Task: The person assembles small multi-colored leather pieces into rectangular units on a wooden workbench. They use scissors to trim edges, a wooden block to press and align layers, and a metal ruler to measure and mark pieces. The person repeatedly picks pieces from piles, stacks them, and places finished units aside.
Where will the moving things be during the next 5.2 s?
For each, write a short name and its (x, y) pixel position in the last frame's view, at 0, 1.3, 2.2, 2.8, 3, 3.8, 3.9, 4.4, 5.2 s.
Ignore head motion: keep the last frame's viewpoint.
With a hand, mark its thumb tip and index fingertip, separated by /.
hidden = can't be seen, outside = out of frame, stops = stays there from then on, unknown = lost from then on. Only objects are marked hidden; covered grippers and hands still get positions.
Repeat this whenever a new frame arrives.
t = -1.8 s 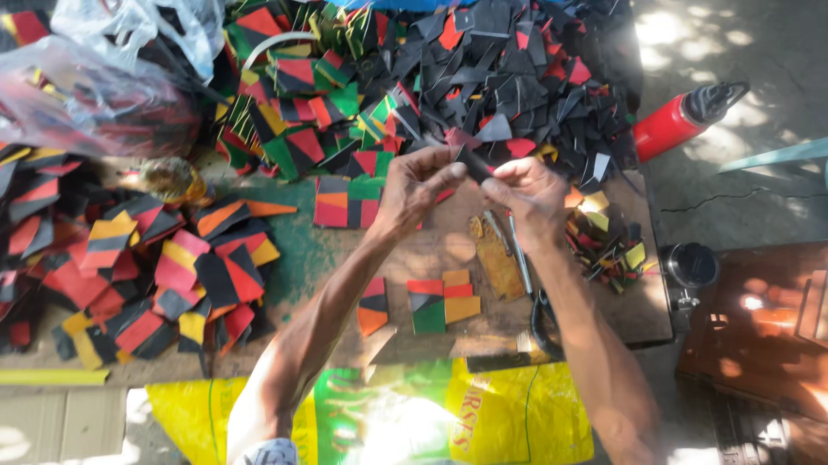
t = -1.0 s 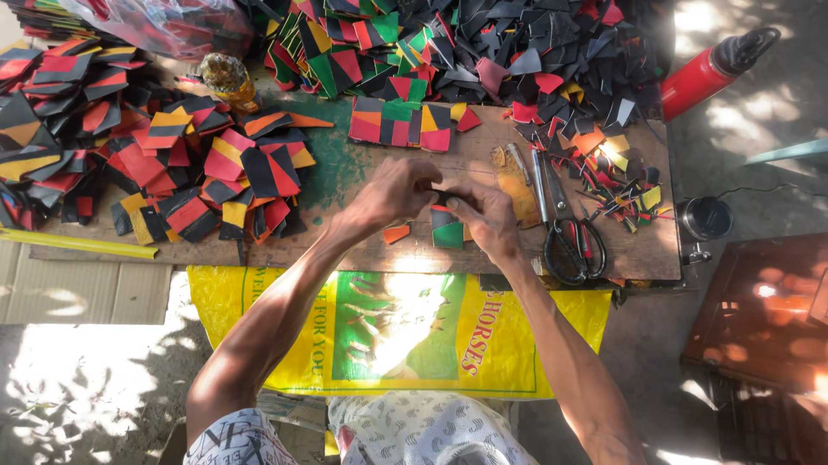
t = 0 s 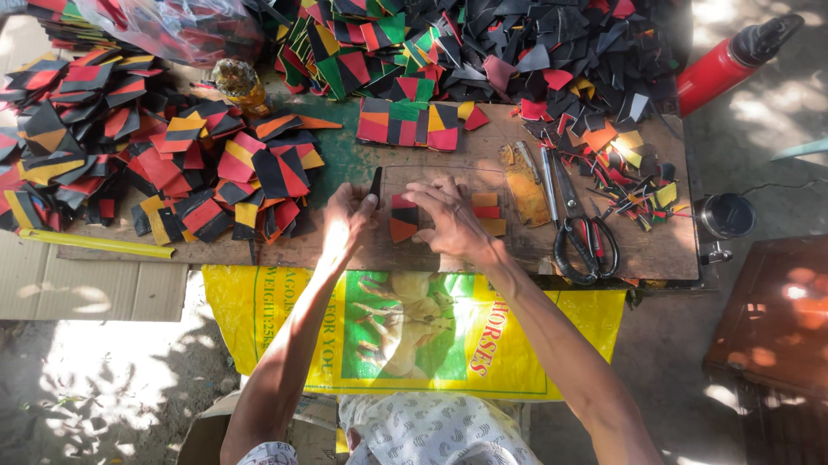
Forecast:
black leather strip: (375, 185) (429, 203) (427, 208) (427, 194) stops
tan rectangular template: (525, 185) (525, 185) (525, 185) (525, 185) (525, 185) (520, 172) (522, 168) (551, 155) (444, 207)
red, black and orange patchwork piece: (404, 218) (406, 200) (403, 210) (406, 205) stops
left hand: (375, 195)/(373, 195) (425, 215)/(425, 220) (404, 248)/(409, 209) (396, 239)/(384, 204) (365, 230)/(361, 218) (369, 232)/(368, 220) (369, 230)/(367, 219) (370, 230)/(366, 214) (405, 208)/(404, 195)
right hand: (419, 241)/(409, 199) (449, 227)/(443, 209) (433, 242)/(439, 217) (512, 198)/(514, 193) (526, 213)/(542, 189) (513, 208)/(548, 189) (514, 204)/(549, 191) (552, 185)/(561, 183) (499, 227)/(500, 203)

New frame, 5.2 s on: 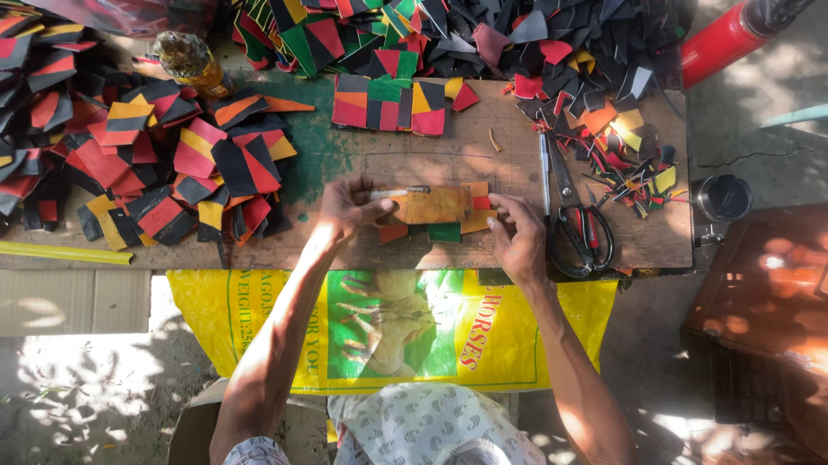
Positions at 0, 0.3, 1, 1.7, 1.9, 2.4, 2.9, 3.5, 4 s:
red, black and orange patchwork piece: (392, 226) (392, 226) (392, 226) (392, 226) (392, 226) (386, 219) (385, 217) stops
left hand: (390, 201)/(388, 185) (396, 207)/(394, 191) (408, 211)/(397, 196) (367, 206)/(361, 195) (381, 245)/(374, 216) stops
right hand: (491, 221)/(493, 196) (489, 223)/(492, 197) (490, 221)/(493, 197) (478, 226)/(466, 207) (472, 241)/(449, 208) (454, 233)/(446, 207) (453, 232)/(433, 210) stops

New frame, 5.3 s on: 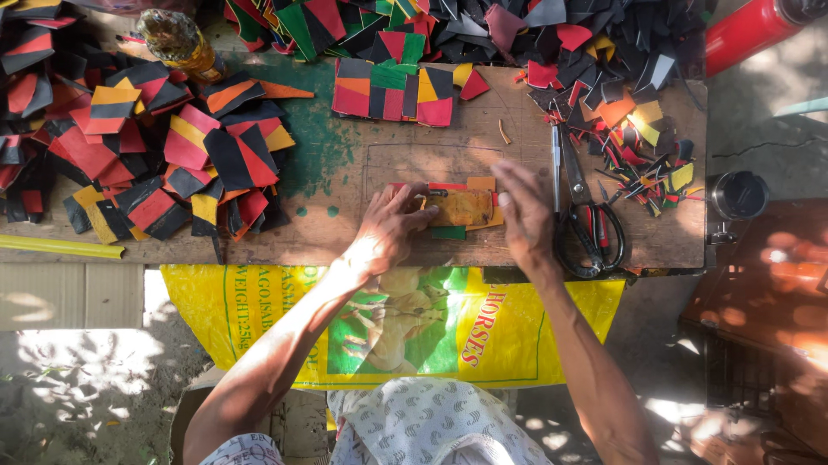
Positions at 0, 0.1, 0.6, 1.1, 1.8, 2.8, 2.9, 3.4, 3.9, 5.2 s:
tan rectangular template: (452, 208) (452, 208) (453, 207) (454, 208) (455, 208) (457, 210) (457, 209) (432, 211) stops
left hand: (412, 230)/(438, 209) (411, 231)/(438, 209) (416, 227)/(439, 208) (419, 226)/(441, 209) (415, 230)/(440, 211) (417, 230)/(441, 213) (419, 230)/(442, 213) (381, 222)/(382, 193) (403, 215)/(407, 191) (460, 182)/(438, 216)
right hand: (499, 197)/(494, 169) (506, 199)/(502, 165) (487, 237)/(492, 166) (487, 238)/(488, 171) (488, 233)/(499, 191) (488, 240)/(472, 213) (477, 231)/(469, 212) (463, 223)/(447, 203) (471, 230)/(454, 202) (474, 215)/(459, 202)

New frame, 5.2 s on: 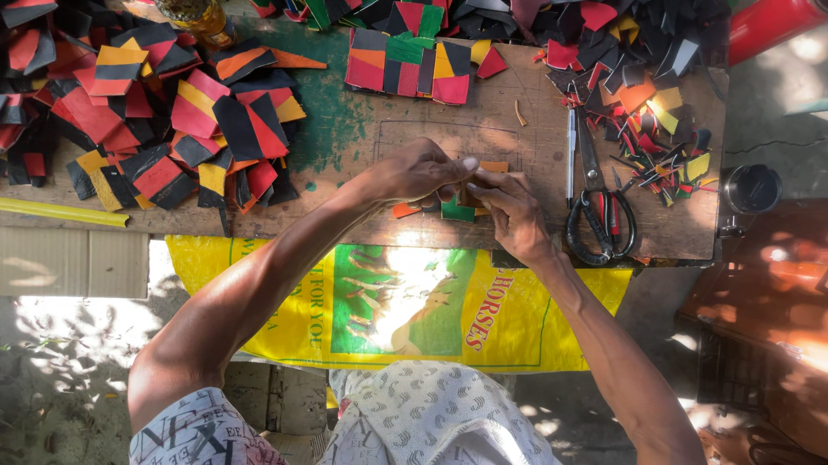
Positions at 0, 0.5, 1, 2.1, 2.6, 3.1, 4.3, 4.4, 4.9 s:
left hand: (476, 164)/(451, 199) (409, 140)/(409, 156) (398, 217)/(390, 212) (396, 204)/(393, 207) (396, 202)/(392, 206) (396, 203)/(392, 206) (399, 208)/(394, 205) (399, 210)/(393, 207) (393, 220)/(390, 170)
right hand: (486, 199)/(472, 186) (478, 215)/(468, 193) (448, 231)/(444, 197) (447, 223)/(443, 200) (439, 222)/(447, 198) (438, 218)/(445, 199) (441, 218)/(442, 195) stops

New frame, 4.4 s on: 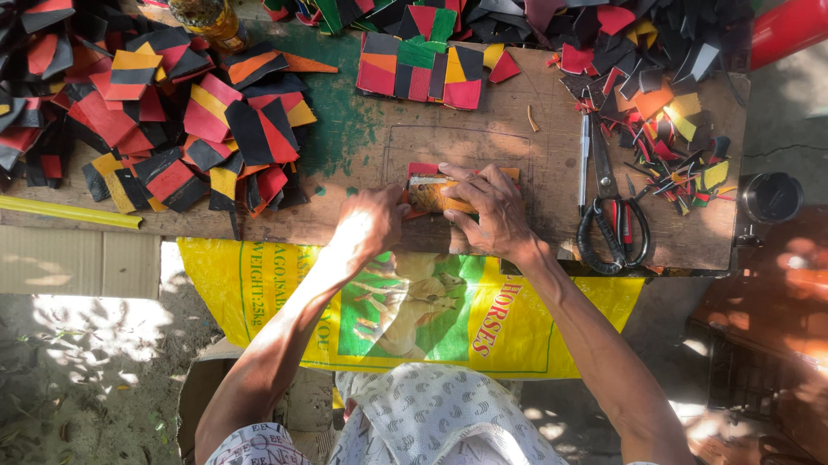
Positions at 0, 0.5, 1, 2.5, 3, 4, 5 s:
tan rectangular template: (444, 194) (443, 194) (443, 194) (476, 190) (474, 192) (471, 193) (466, 191)
red, black and orange patchwork piece: (413, 201) (410, 199) (410, 197) (417, 167) stops
left hand: (405, 208)/(399, 205) (398, 219)/(397, 168) (398, 227)/(394, 174) (424, 214)/(461, 187) (430, 210)/(462, 188) (412, 212)/(450, 196) (412, 212)/(449, 195)
right hand: (447, 219)/(448, 195) (446, 215)/(446, 193) (446, 214)/(446, 192) (482, 212)/(471, 201) (507, 219)/(523, 166) (481, 218)/(481, 176) (469, 218)/(473, 154)

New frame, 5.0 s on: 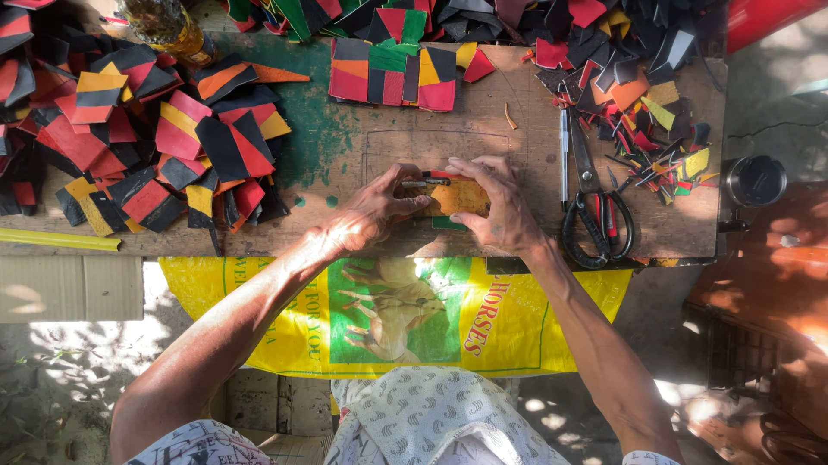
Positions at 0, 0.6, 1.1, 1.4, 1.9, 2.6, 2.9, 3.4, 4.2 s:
left hand: (397, 219)/(433, 201) (402, 220)/(431, 203) (409, 222)/(440, 202) (408, 225)/(440, 203) (402, 222)/(443, 202) (407, 224)/(442, 204) (426, 225)/(451, 209) (407, 219)/(442, 204) (413, 227)/(443, 205)
right hand: (454, 223)/(453, 160) (451, 223)/(449, 163) (480, 224)/(491, 182) (481, 229)/(483, 193) (505, 217)/(506, 182) (513, 185)/(505, 157) (488, 188)/(481, 152) (504, 180)/(497, 154) (492, 226)/(500, 179)

